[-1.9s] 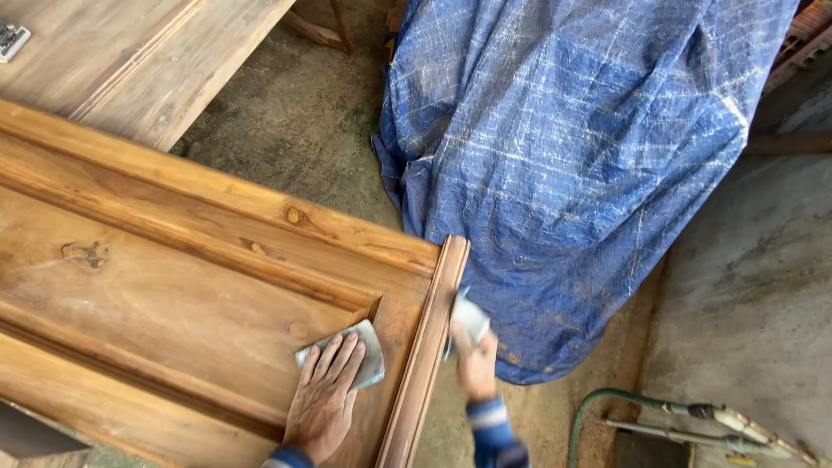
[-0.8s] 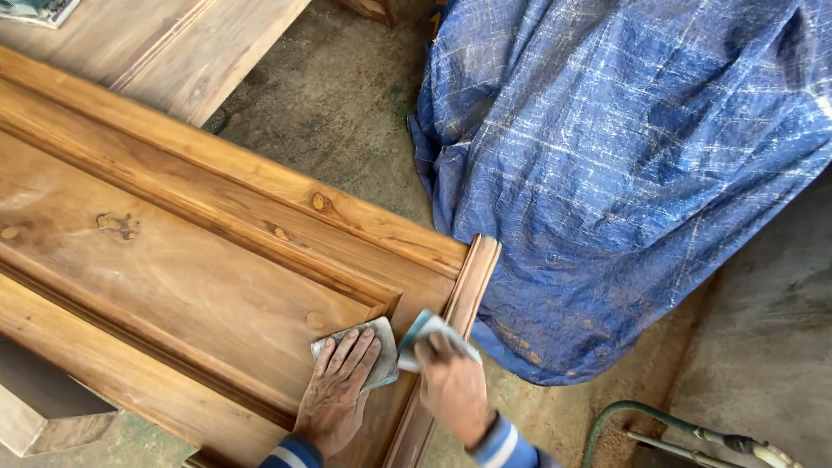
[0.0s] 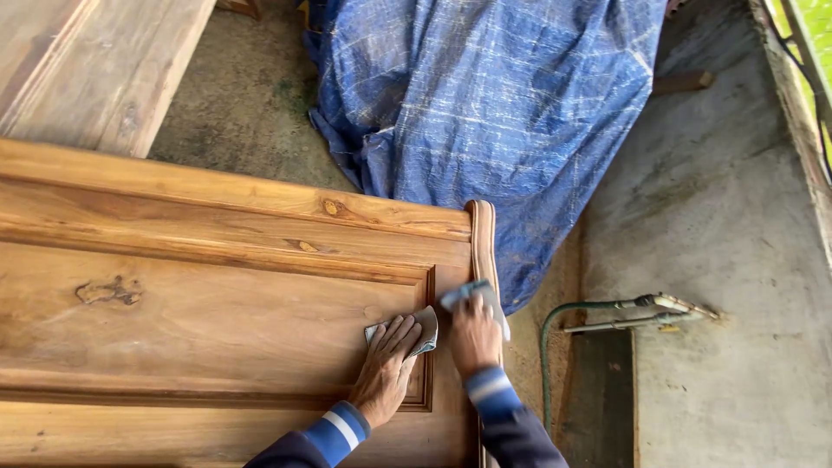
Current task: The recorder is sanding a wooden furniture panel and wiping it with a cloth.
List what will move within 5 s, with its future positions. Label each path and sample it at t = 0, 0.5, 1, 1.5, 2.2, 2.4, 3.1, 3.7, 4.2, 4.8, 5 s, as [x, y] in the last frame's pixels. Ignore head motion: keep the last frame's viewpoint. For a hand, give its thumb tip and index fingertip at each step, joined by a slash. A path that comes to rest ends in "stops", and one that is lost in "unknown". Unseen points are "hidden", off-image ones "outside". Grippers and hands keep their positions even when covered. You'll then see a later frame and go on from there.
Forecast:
folded grey sandpaper: [406, 333] [398, 322] [397, 317] stops
teal-backed folded sandpaper: [474, 304] [485, 304] [491, 366] [487, 330] [492, 351] [493, 350] [492, 298] [495, 338] [496, 334] [498, 387] [491, 330]
left hand: [413, 355]/[419, 325] [395, 343]/[410, 309] [396, 339]/[409, 305] [394, 338]/[408, 305] [396, 335]/[409, 301] stops
right hand: [463, 319]/[463, 307] [475, 318]/[479, 310] [473, 386]/[485, 375] [477, 352]/[481, 338] [479, 364]/[486, 343] [480, 369]/[492, 350] [476, 311]/[487, 299] [478, 357]/[489, 341] [486, 351]/[492, 341] [488, 412]/[492, 395] [482, 344]/[486, 328]

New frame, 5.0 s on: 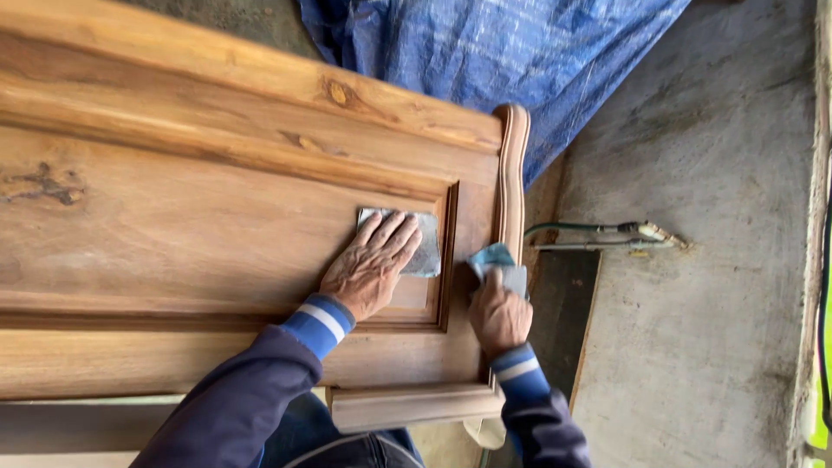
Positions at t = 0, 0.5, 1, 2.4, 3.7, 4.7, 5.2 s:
folded grey sandpaper: [403, 242] [404, 238] [407, 245] [407, 242] [457, 342] [456, 380] [442, 397]
teal-backed folded sandpaper: [498, 270] [500, 299] [512, 180] [522, 315] [507, 336] [506, 349] [500, 354]
left hand: [400, 265]/[418, 229] [400, 263]/[418, 226] [403, 268]/[421, 232] [403, 266]/[420, 232] [450, 349]/[447, 349] [439, 365]/[462, 362] unknown
right hand: [485, 284]/[492, 267] [487, 323]/[496, 304] [494, 191]/[499, 193] [532, 325]/[524, 315] [491, 349]/[497, 326] [517, 378]/[512, 358] unknown

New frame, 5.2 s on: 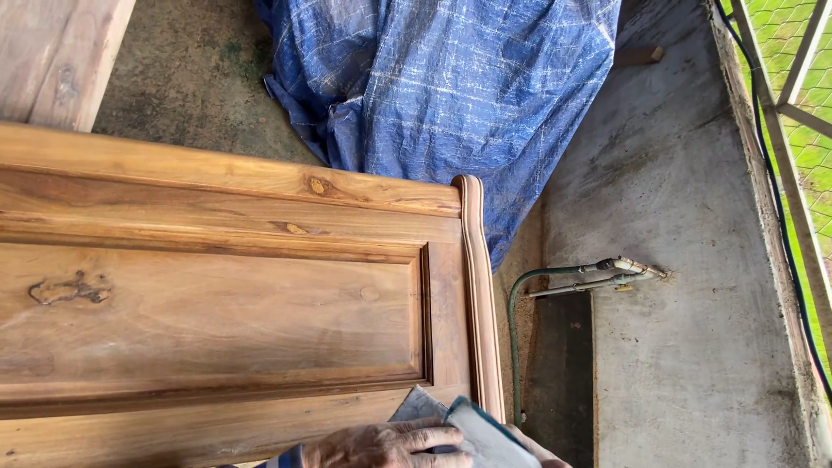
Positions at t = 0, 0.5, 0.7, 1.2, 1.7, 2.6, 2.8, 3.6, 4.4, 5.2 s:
folded grey sandpaper: [430, 445] [419, 465] [419, 436] [418, 446] [378, 300] [378, 297] [377, 296] [379, 299] stops
teal-backed folded sandpaper: [485, 397] [482, 403] [458, 409] [465, 424] [464, 354] [458, 249] [460, 310] [450, 241] [451, 260] [456, 369]

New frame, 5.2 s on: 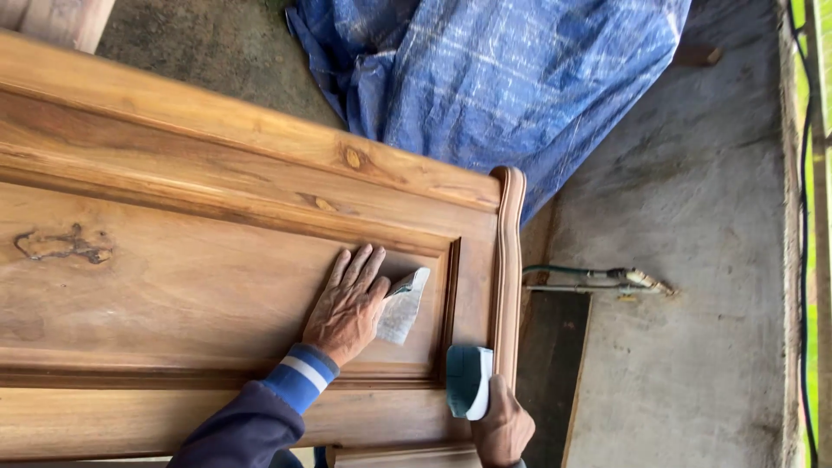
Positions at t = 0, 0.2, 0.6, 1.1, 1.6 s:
teal-backed folded sandpaper: [469, 381] [475, 274] [474, 400] [487, 371] [480, 349]
right hand: [471, 380]/[488, 379] [491, 299]/[499, 279] [481, 419]/[488, 414] [500, 391]/[498, 375] [484, 377]/[496, 355]

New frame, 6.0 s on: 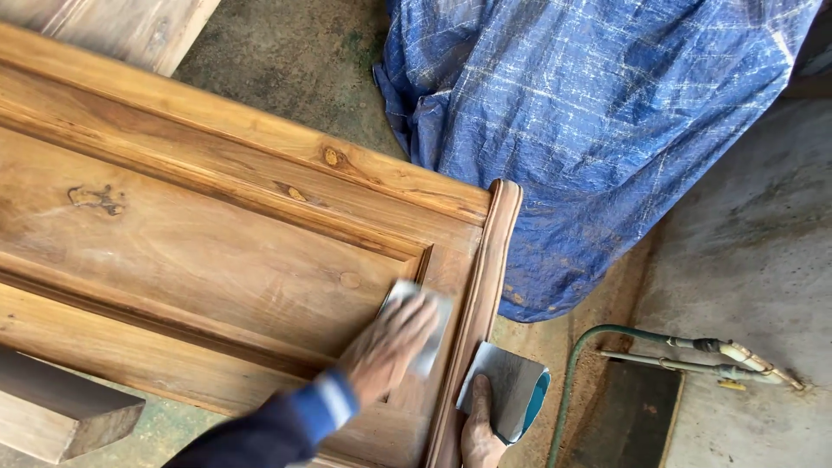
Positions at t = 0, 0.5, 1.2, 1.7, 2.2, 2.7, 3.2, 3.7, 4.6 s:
folded grey sandpaper: [416, 325] [437, 282] [276, 308] [264, 285] [272, 290] [270, 295] [269, 291] stops
teal-backed folded sandpaper: hidden [502, 399] [413, 349] [429, 308] [441, 240] [452, 256] [433, 284] [452, 252] [474, 217]
left hand: [413, 343]/[438, 309] [434, 297]/[458, 270] [257, 326]/[294, 291] [252, 311]/[281, 272] [253, 318]/[291, 276] [253, 323]/[290, 278] [254, 319]/[292, 274] [263, 318]/[283, 275] [272, 320]/[290, 275]

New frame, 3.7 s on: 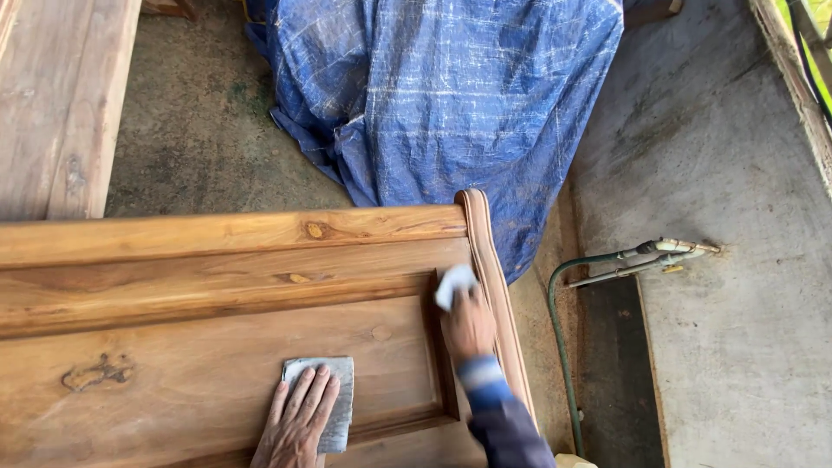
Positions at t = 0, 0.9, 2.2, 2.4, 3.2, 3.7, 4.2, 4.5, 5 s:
folded grey sandpaper: [318, 402] [323, 401] [328, 401] [329, 400] [332, 399] [326, 399] [317, 400] [312, 387] [307, 381]
teal-backed folded sandpaper: [456, 287] [458, 247] [469, 364] [449, 276] [467, 350] outside outside [429, 454] [444, 441]
left hand: [324, 432]/[330, 384] [339, 431]/[340, 382] [322, 437]/[347, 377] [326, 434]/[347, 376] [339, 433]/[350, 378] [323, 428]/[343, 383] [315, 432]/[335, 384] [319, 419]/[326, 366] [320, 411]/[316, 361]
right hand: [454, 317]/[460, 297] [454, 274]/[459, 263] [468, 372]/[463, 345] [453, 302]/[450, 279] [482, 384]/[463, 349] outside outside [455, 460]/[451, 458] [457, 446]/[441, 446]

